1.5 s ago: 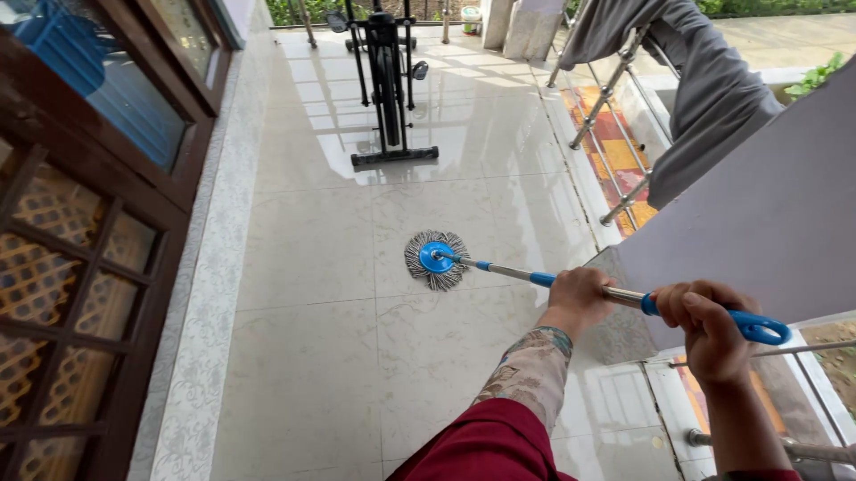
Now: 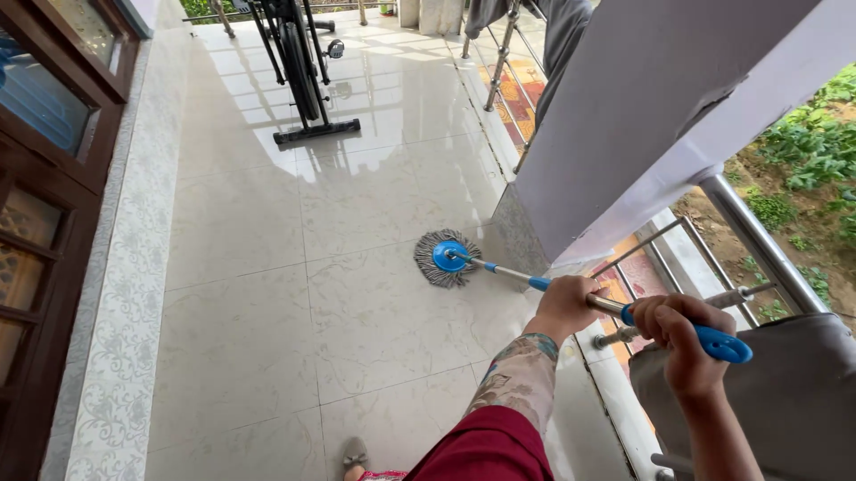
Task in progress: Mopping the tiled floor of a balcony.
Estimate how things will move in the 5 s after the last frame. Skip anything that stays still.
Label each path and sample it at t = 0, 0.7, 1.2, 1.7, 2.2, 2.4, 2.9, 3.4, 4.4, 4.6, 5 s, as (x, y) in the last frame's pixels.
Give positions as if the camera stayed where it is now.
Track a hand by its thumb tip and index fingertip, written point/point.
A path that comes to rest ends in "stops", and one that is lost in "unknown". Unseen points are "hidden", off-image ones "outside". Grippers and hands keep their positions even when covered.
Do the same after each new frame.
blue spin mop with steel handle: (539, 283) (412, 325) (225, 381) (386, 387) (590, 389) (634, 435) outside (758, 461) (666, 389) (660, 393) outside
left hand: (606, 290)/(591, 303) (488, 322)/(487, 324) (317, 336)/(317, 348) (456, 347)/(454, 366) (647, 402)/(624, 402) (716, 455)/(690, 456) outside (811, 476)/(776, 479) (698, 434)/(672, 430) (690, 441)/(665, 440) outside
right hand: (666, 311)/(666, 337) (533, 346)/(535, 370) (302, 359)/(326, 377) (517, 392)/(530, 421) outside outside outside outside outside outside outside

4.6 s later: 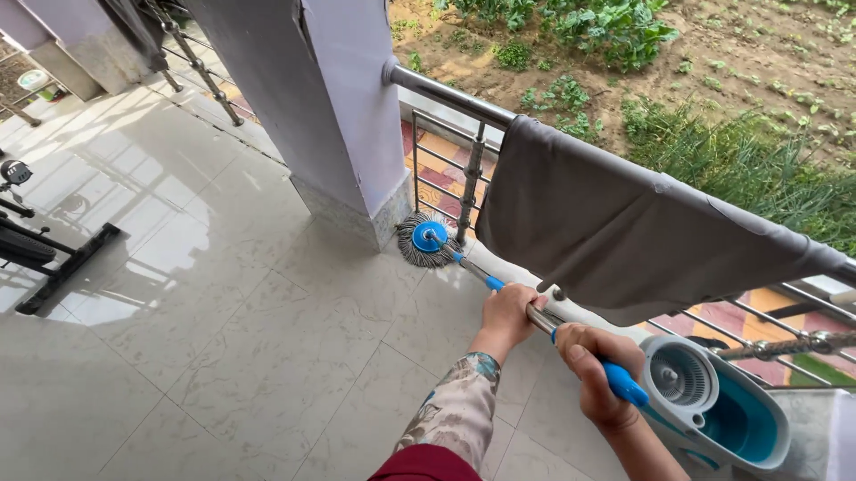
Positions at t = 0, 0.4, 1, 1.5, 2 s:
blue spin mop with steel handle: (494, 283) (592, 310) (643, 353) (513, 320) outside
left hand: (547, 299)/(534, 311) (643, 323)/(624, 339) (700, 395)/(680, 400) (573, 362)/(555, 370) outside
right hand: (576, 350)/(589, 367) (725, 407)/(726, 425) outside (617, 434)/(621, 463) outside

